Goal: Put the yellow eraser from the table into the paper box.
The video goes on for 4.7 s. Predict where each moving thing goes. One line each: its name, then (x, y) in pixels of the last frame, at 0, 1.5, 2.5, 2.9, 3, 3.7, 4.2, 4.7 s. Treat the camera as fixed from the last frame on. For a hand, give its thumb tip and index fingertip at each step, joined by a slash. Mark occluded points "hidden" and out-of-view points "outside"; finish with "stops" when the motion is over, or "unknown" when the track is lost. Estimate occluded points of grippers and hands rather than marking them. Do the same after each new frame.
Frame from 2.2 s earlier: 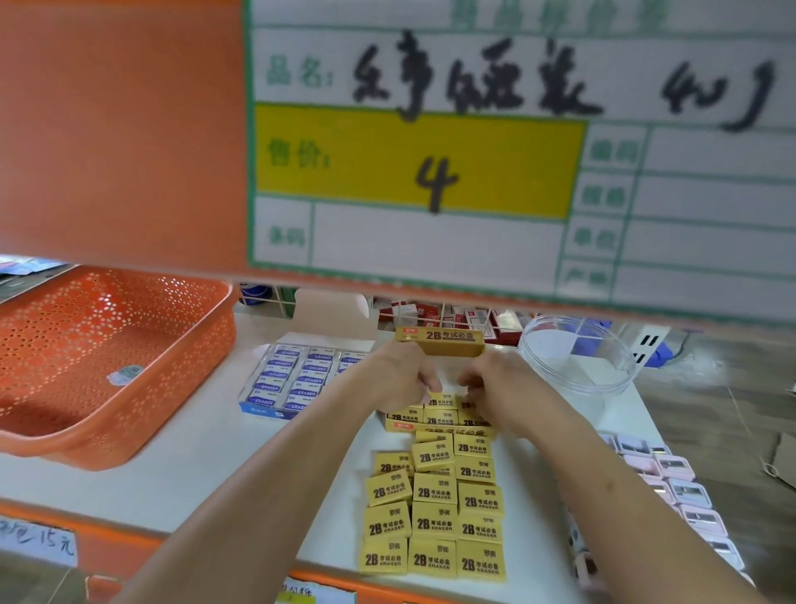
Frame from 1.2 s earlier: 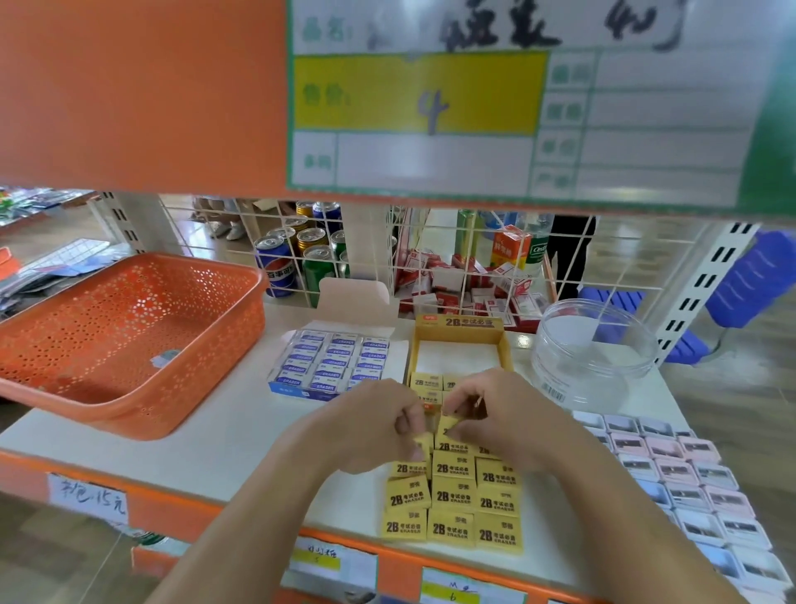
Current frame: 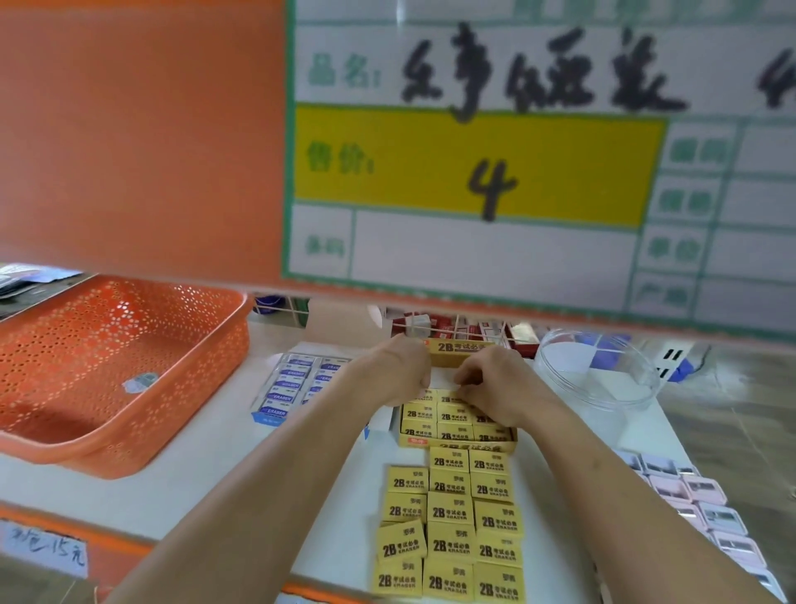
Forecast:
yellow 2B eraser: (402, 540) (408, 485) (438, 366) (428, 377) stops
yellow 2B eraser: (449, 460) (444, 493) (458, 370) (452, 380) stops
left hand: (417, 379)/(415, 390) (422, 498)/(408, 491) (435, 365)/(431, 366) (420, 357)/(423, 366) (417, 355)/(419, 369) (416, 366)/(413, 380) (417, 402)/(417, 422) (419, 494)/(414, 478)
right hand: (456, 385)/(457, 402) (444, 497)/(439, 486) (469, 372)/(458, 361) (466, 370)/(444, 363) (464, 373)/(443, 364) (465, 379)/(451, 374) (456, 390)/(452, 399) (465, 532)/(468, 496)

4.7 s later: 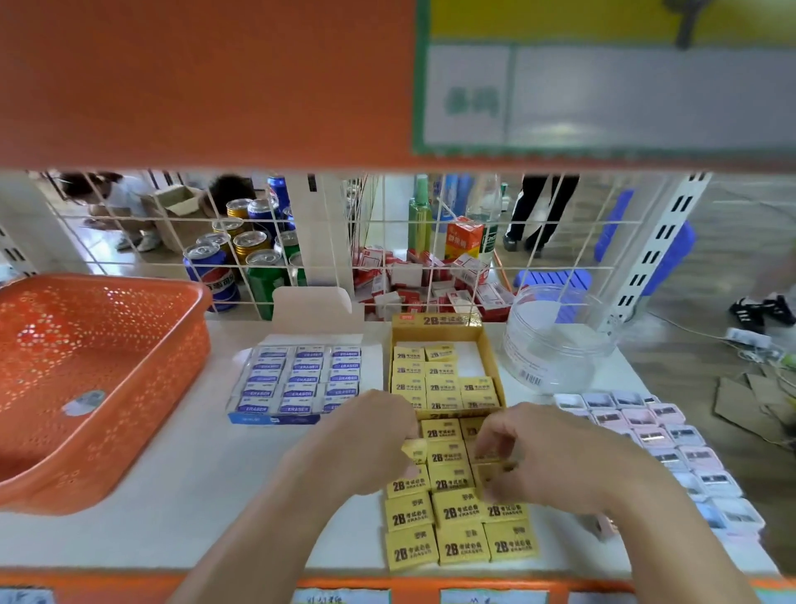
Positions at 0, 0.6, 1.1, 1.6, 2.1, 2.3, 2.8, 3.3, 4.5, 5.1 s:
yellow 2B eraser: (414, 451) (414, 357) (446, 343) (445, 344) (443, 348) (442, 349) (439, 349) (442, 346) (472, 355) (473, 360)
yellow 2B eraser: (493, 477) (481, 380) (466, 350) (464, 353) (464, 355) (465, 360) (469, 364) (469, 365) (476, 372) (476, 372)
left hand: (418, 466)/(410, 451) (419, 368)/(411, 367) (445, 339)/(449, 343) (433, 342)/(445, 340) (431, 343)/(444, 341) (437, 345)/(445, 341) (442, 345)/(445, 344) (446, 338)/(445, 342) (467, 347)/(473, 342) (461, 429)/(430, 432)
right hand: (472, 491)/(468, 457) (469, 394)/(471, 380) (467, 357)/(465, 350) (465, 359)/(458, 352) (464, 357)/(458, 351) (467, 361)/(460, 357) (479, 364)/(463, 364) (483, 364)/(458, 362) (490, 363)/(479, 357) (473, 420)/(493, 415)

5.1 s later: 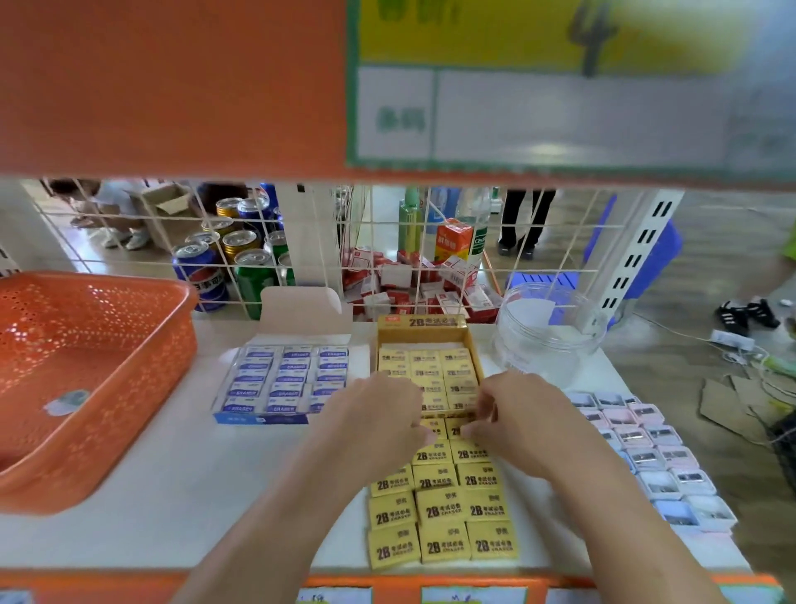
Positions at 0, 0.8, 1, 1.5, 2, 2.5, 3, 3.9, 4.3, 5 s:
yellow 2B eraser: (432, 430) (423, 432) (415, 407) (403, 329) (400, 342) (400, 341) (398, 344) (392, 344) (392, 344) hidden
yellow 2B eraser: (461, 428) (460, 435) (458, 423) (462, 377) (431, 338) (429, 341) (420, 345) (423, 344) (423, 344) hidden
yellow 2B eraser: (391, 481) (391, 481) (391, 481) (391, 481) (391, 481) (391, 481) (391, 481) (394, 481) (396, 483) (401, 357)
yellow 2B eraser: hidden hidden hidden (419, 431) (419, 431) (419, 431) (419, 431) (405, 430) (398, 430) (446, 339)
left hand: (444, 428)/(414, 432) (439, 439)/(429, 418) (430, 417)/(420, 389) (408, 341)/(402, 339) (386, 320)/(389, 332) (393, 336)/(399, 338) (386, 337)/(392, 339) (397, 478)/(395, 462) (396, 481)/(391, 473) (403, 361)/(394, 350)
right hand: (458, 419)/(477, 415) (446, 415)/(473, 406) (456, 410)/(469, 389) (453, 375)/(463, 371) (439, 329)/(433, 327) (441, 329)/(436, 326) (437, 336)/(427, 332) (403, 410)/(423, 409) (387, 431)/(391, 413) (467, 328)/(454, 345)

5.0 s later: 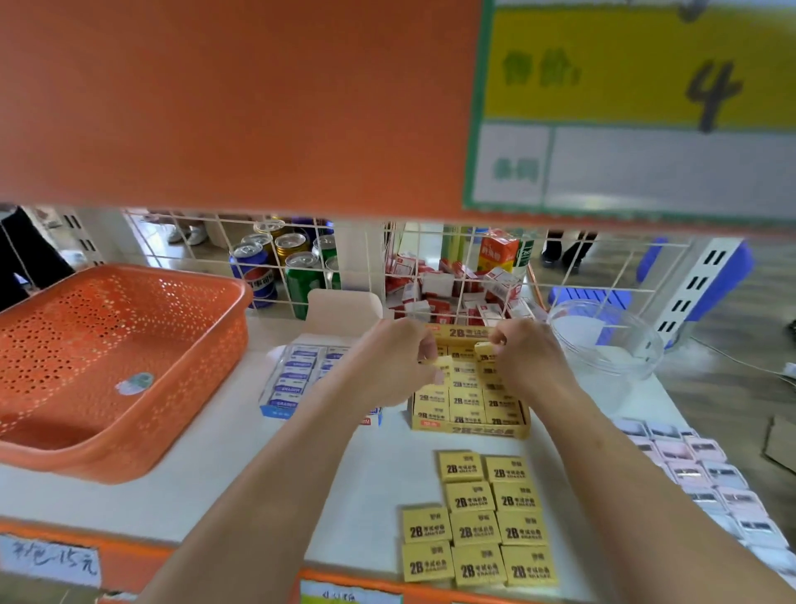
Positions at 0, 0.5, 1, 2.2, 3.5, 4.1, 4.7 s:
yellow 2B eraser: (442, 367) (439, 353) stops
yellow 2B eraser: (460, 467) (460, 467) (460, 467) (467, 467) (445, 380) (465, 351) (466, 345)
yellow 2B eraser: (506, 471) (506, 471) (506, 471) (501, 470) (486, 357) (488, 351) (492, 347)
left hand: (443, 371)/(435, 360) (442, 345)/(437, 352) (435, 348)/(435, 345) (481, 463)/(471, 442) (451, 387)/(447, 374) (462, 346)/(462, 341) (458, 352)/(459, 332)
right hand: (509, 343)/(495, 359) (502, 363)/(500, 359) (507, 375)/(494, 371) (501, 466)/(487, 448) (503, 354)/(487, 353) (493, 350)/(485, 348) (499, 355)/(486, 348)

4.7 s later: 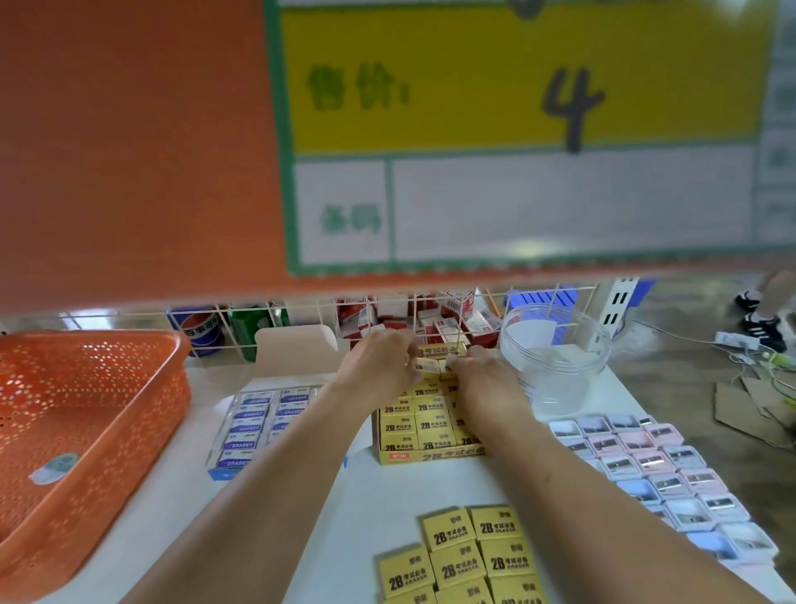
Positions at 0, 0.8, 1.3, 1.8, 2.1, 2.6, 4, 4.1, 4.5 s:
yellow 2B eraser: (405, 572) (405, 572) (405, 572) (405, 572) (405, 572) (414, 565) (402, 390) stops
yellow 2B eraser: (446, 528) (446, 528) (446, 528) (446, 528) (446, 528) (443, 529) (431, 388) stops
left hand: (419, 373)/(418, 352) (408, 372)/(405, 359) (402, 369)/(401, 367) (418, 375)/(403, 361) (421, 379)/(403, 352) (440, 575)/(427, 523) (406, 382)/(403, 381) (409, 378)/(403, 368) (399, 392)/(398, 376)
right hand: (460, 370)/(447, 365) (440, 386)/(417, 351) (432, 377)/(423, 364) (454, 369)/(445, 344) (466, 373)/(446, 353) (446, 539)/(435, 516) (441, 381)/(436, 376) stops

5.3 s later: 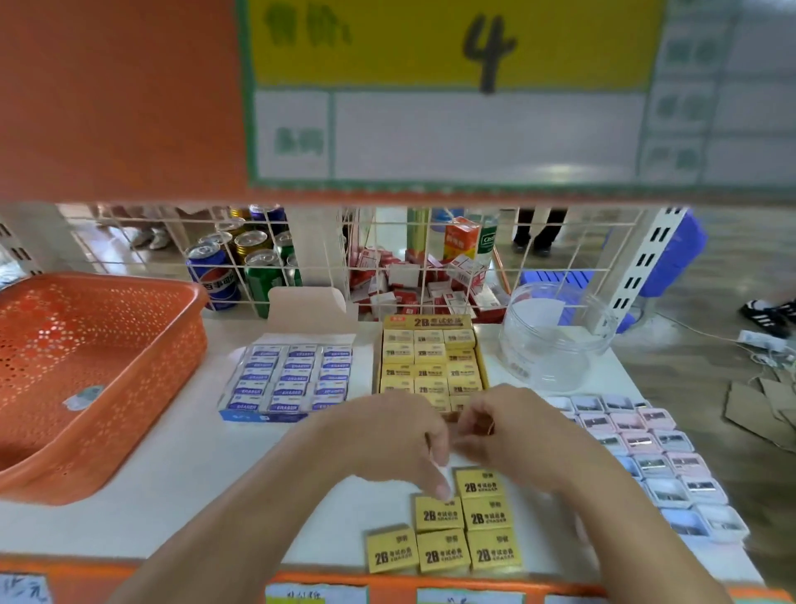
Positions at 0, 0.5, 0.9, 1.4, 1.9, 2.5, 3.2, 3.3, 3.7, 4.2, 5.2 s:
yellow 2B eraser: (438, 512) (446, 504) (407, 378) (402, 371) (401, 365) (397, 372) stops
yellow 2B eraser: (479, 482) (477, 487) (475, 371) (460, 357) stops
yellow 2B eraser: (392, 549) (392, 549) (392, 549) (392, 549) (392, 549) (392, 549) (403, 536) (405, 499) (400, 382) (401, 377) (397, 385)
yellow 2B eraser: (486, 512) (486, 512) (486, 512) (486, 512) (486, 512) (486, 512) (463, 488) (455, 442) (434, 371) stops
left hand: (454, 487)/(446, 461) (453, 511)/(451, 484) (421, 392)/(412, 385) (405, 370)/(399, 358) (397, 372)/(396, 354) (440, 452)/(426, 439) (408, 542)/(407, 520) (408, 504)/(404, 490) (410, 379)/(406, 370) (413, 376)/(402, 367) (459, 498)/(447, 466)
right hand: (449, 439)/(461, 445) (472, 482)/(474, 477) (468, 373)/(464, 365) (474, 355)/(456, 347) (476, 351)/(463, 340) (454, 443)/(458, 446) (458, 492)/(468, 486) (450, 449)/(461, 447) (444, 370)/(428, 354) (438, 363)/(427, 348) (460, 447)/(461, 449)

